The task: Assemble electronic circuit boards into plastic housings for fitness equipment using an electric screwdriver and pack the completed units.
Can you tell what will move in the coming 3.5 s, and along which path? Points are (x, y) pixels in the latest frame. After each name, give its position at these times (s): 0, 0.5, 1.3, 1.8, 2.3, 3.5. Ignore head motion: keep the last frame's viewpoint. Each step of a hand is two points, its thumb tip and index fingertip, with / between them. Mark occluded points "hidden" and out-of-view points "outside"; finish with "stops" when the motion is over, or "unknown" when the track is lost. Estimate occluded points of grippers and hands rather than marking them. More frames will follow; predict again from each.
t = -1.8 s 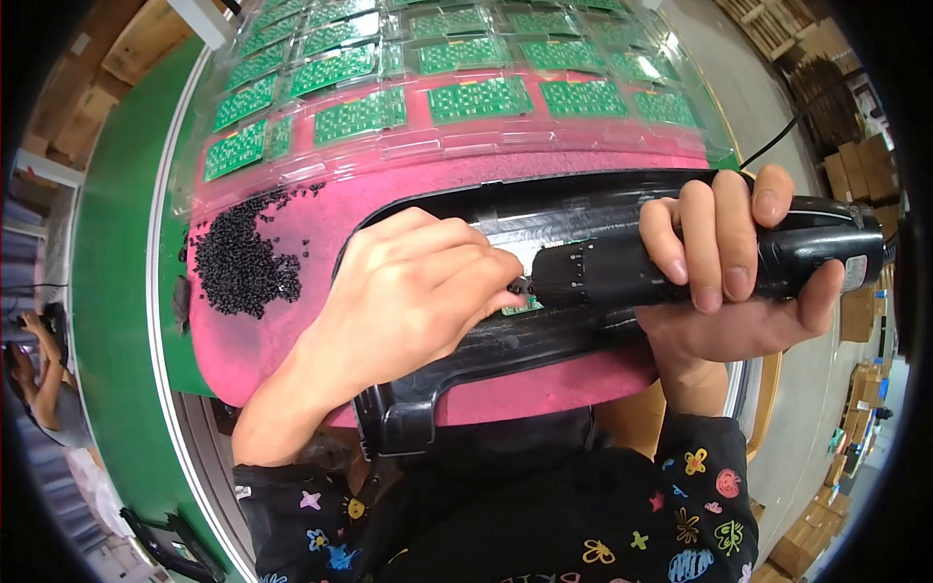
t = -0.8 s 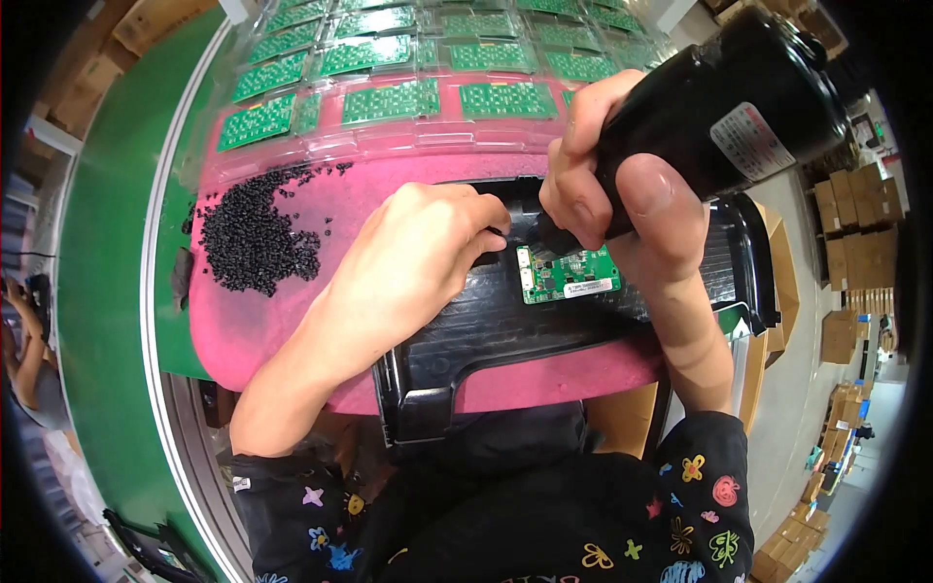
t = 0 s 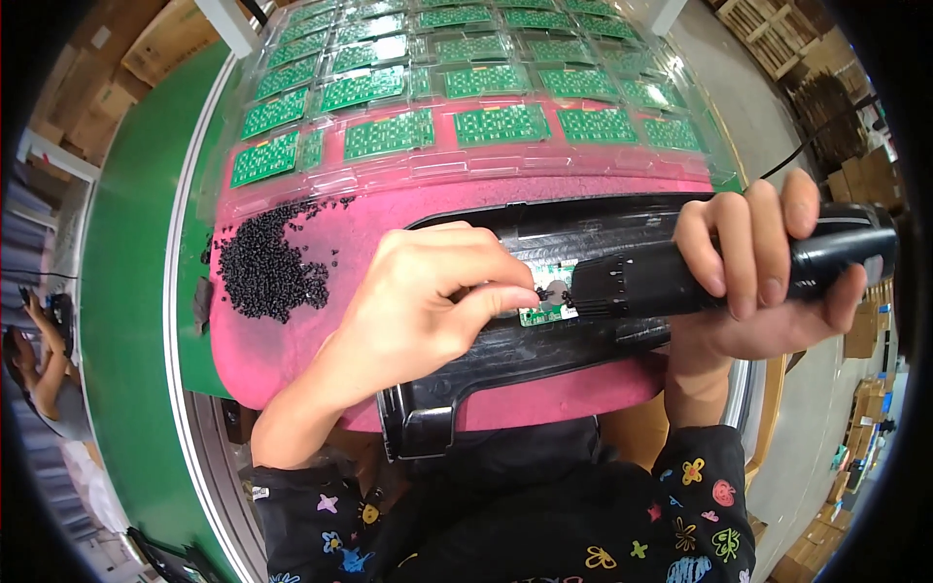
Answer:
black electric screwdriver: (729, 270) (740, 299) (694, 282) (665, 305) (728, 296) (767, 249)
left hand: (518, 295)/(515, 286) (533, 318)/(523, 293) (508, 258)/(503, 244) (522, 286)/(509, 275) (532, 319)/(535, 301) (451, 217)/(463, 190)
right hand: (863, 279)/(807, 226) (861, 346)/(810, 266) (708, 344)/(631, 254) (632, 407)/(595, 283) (850, 333)/(787, 258) (779, 291)/(713, 231)

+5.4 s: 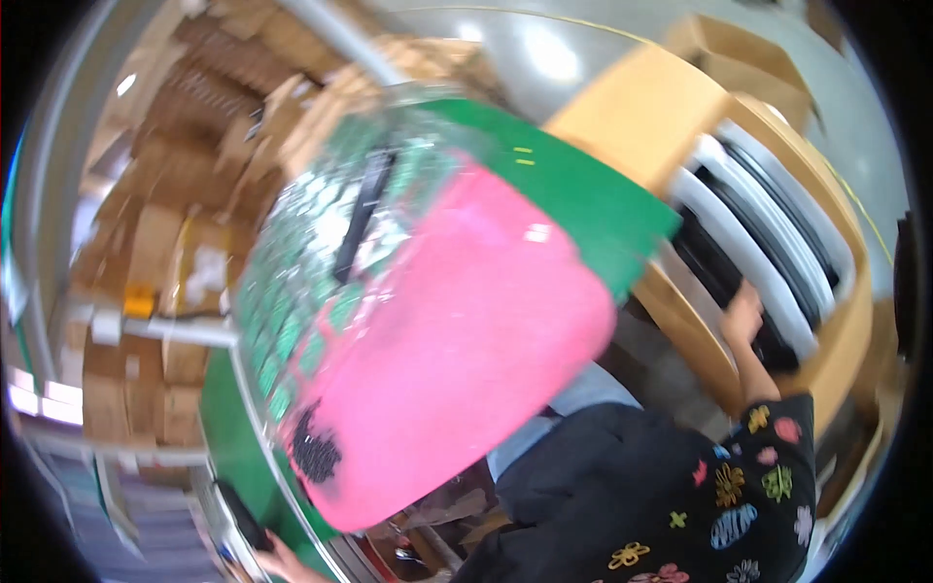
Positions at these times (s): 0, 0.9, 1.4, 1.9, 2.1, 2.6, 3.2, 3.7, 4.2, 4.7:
black electric screwdriver: (364, 216) (364, 216) (364, 216) (364, 216) (364, 216) (364, 216) (364, 216) (364, 216) (364, 216) (386, 204)
black plastic housing: (241, 514) (258, 525) stops
black plastic housing: (722, 280) (718, 162) (450, 346) (426, 371) stops
green circuit board: hidden hidden (285, 340) (299, 328) (271, 326) (333, 340) (415, 370) (415, 370) (408, 363) (408, 363)
left hand: (256, 534)/(240, 533) (361, 397)/(359, 376) (376, 369)/(366, 364) (362, 368)/(348, 369) (362, 370)/(347, 375) (358, 383)/(324, 348) (409, 413)/(387, 375) (409, 412)/(386, 374) (308, 377)/(303, 376) (309, 398)/(312, 398)
right hand: (733, 305)/(746, 278) (792, 118)/(783, 109) (514, 368)/(534, 365) (306, 330)/(269, 314) (282, 337)/(252, 301) (340, 354)/(308, 291) (456, 360)/(420, 331) (457, 357)/(418, 329) (424, 282)/(393, 248) (360, 234)/(378, 204)

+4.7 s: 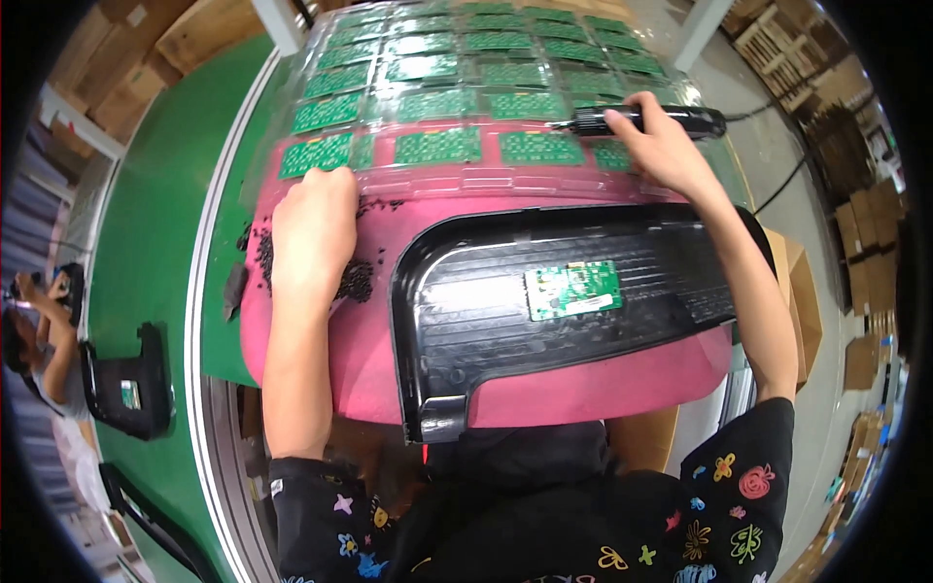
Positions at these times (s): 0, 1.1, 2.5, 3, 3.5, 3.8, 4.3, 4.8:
black electric screwdriver: (646, 122) (718, 262) (715, 181) (698, 156) (722, 246) (707, 265) (701, 260) (652, 230)
left hand: (335, 199)/(336, 201) (538, 300)/(527, 273) (515, 315)/(503, 291) (508, 316)/(491, 295) (527, 321)/(517, 294) (546, 327)/(527, 292) (513, 254)/(515, 249) (507, 220)/(498, 218)
right hand: (609, 113)/(628, 109) (836, 251)/(782, 186) (717, 133)/(685, 130) (662, 130)/(651, 128) (807, 191)/(767, 166) (809, 216)/(763, 189) (782, 229)/(719, 190) (642, 219)/(612, 198)

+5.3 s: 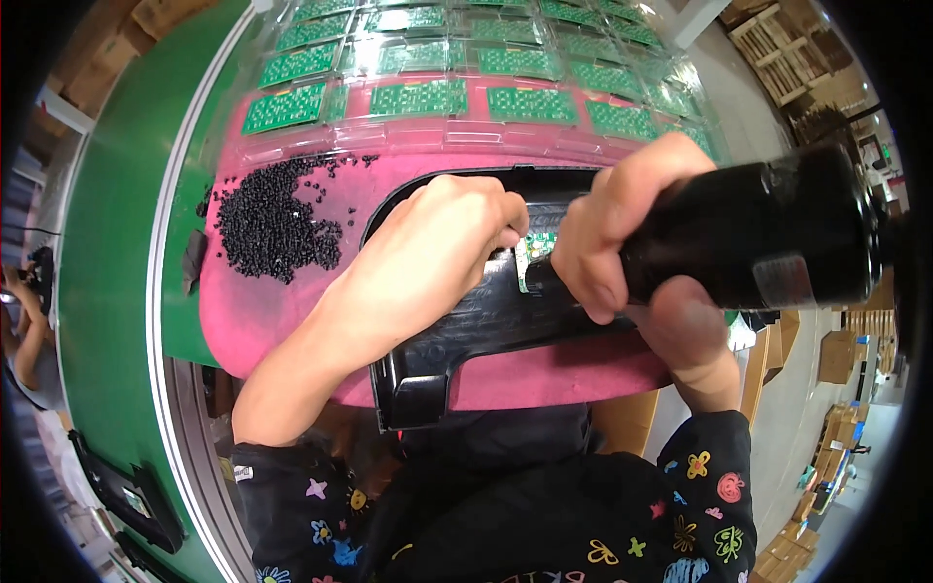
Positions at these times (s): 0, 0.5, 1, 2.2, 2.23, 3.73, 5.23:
black electric screwdriver: (714, 240) (734, 276) (727, 248) (667, 115) (669, 116) (771, 220) (665, 103)
black plastic housing: (551, 294) (551, 294) (551, 294) (551, 294) (551, 294) (551, 294) (660, 301)
green circuit board: (539, 257) (539, 257) (539, 257) (539, 257) (539, 257) (539, 257) (646, 304)
left hand: (495, 235)/(505, 224) (532, 276)/(528, 253) (523, 258)/(520, 243) (503, 226)/(489, 215) (505, 227)/(491, 216) (409, 126)/(380, 103) (420, 220)/(419, 197)
right hand: (679, 316)/(622, 208) (845, 363)/(808, 238) (846, 275)/(778, 181) (615, 108)/(572, 100) (614, 104)/(572, 99) (822, 247)/(720, 186) (824, 269)/(831, 231)

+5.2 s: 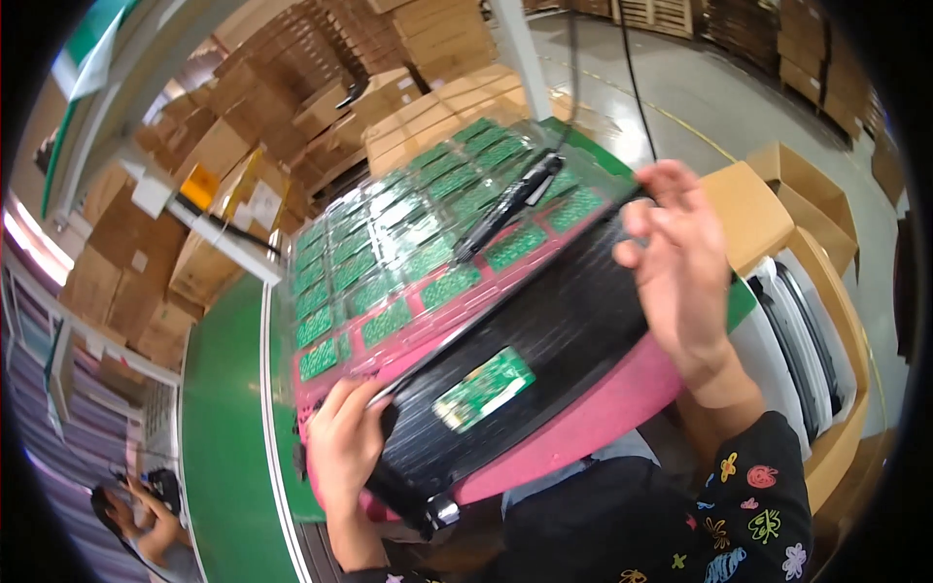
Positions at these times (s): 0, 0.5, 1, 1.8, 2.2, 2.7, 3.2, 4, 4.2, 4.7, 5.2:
black plastic housing: (493, 382) (185, 443) (223, 462) hidden hidden hidden (227, 542) stops
green circuit board: (483, 389) (190, 450) hidden hidden hidden hidden (231, 543) stops
black plastic housing: hidden (812, 348) (812, 348) (802, 350) (788, 355) (876, 321) (566, 407) (477, 394) (490, 396) (500, 391) (500, 391)
green circuit board: hidden hidden hidden hidden hidden hidden hidden hidden hidden (381, 199) (391, 326)
white foam sheet: (765, 357) (753, 356) (738, 370) (737, 373) (737, 373) (737, 373) hidden hidden hidden hidden hidden
left hand: (378, 400)/(371, 389) (216, 515)/(216, 499) (201, 494)/(206, 490) (241, 448)/(235, 430) (447, 463)/(451, 462) (739, 515)/(755, 422) (415, 482)/(423, 436) (453, 367)/(443, 361) (449, 372)/(438, 365) (445, 368)/(432, 359) (421, 365)/(386, 310)
right hand: (668, 212)/(662, 164) (769, 312)/(793, 292) (717, 401)/(723, 394) (746, 392)/(766, 378) (755, 407)/(769, 395) (838, 326)/(832, 320) (664, 462)/(631, 460) (458, 416)/(431, 453) (381, 235)/(339, 221) (408, 201)/(370, 187) (405, 339)/(371, 285)

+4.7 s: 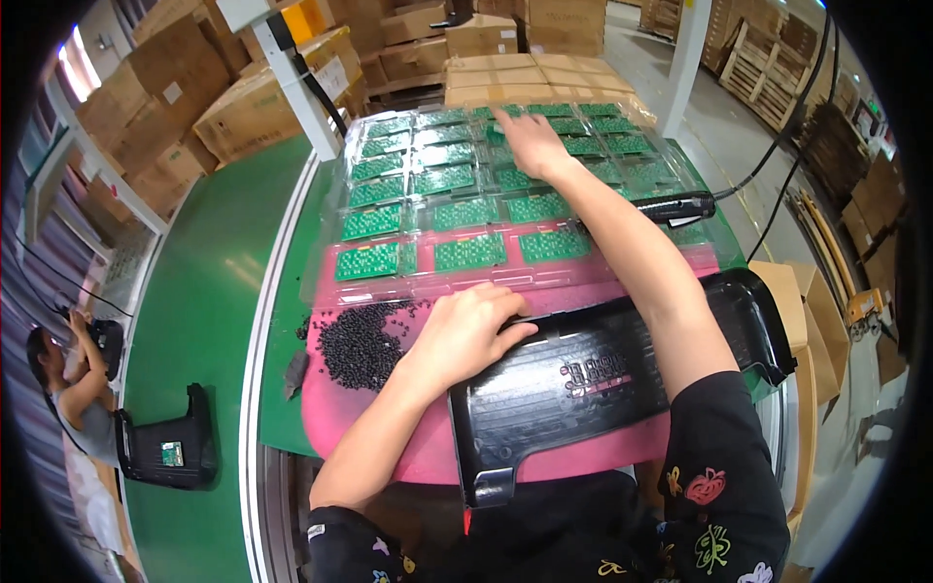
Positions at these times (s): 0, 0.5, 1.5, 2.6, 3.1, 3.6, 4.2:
green circuit board: (503, 131) (544, 265) (589, 369) (573, 365) stops
left hand: (531, 328)/(518, 313) (532, 317)/(524, 243) (542, 405)/(551, 357) (480, 272)/(472, 269) (455, 270)/(449, 267) (456, 258)/(449, 256) (452, 294)/(445, 291)
right hand: (526, 147)/(494, 114) (553, 285)/(537, 211) (626, 388)/(621, 339) (682, 500)/(694, 458) (574, 548)/(580, 478) (647, 558)/(695, 500) unknown

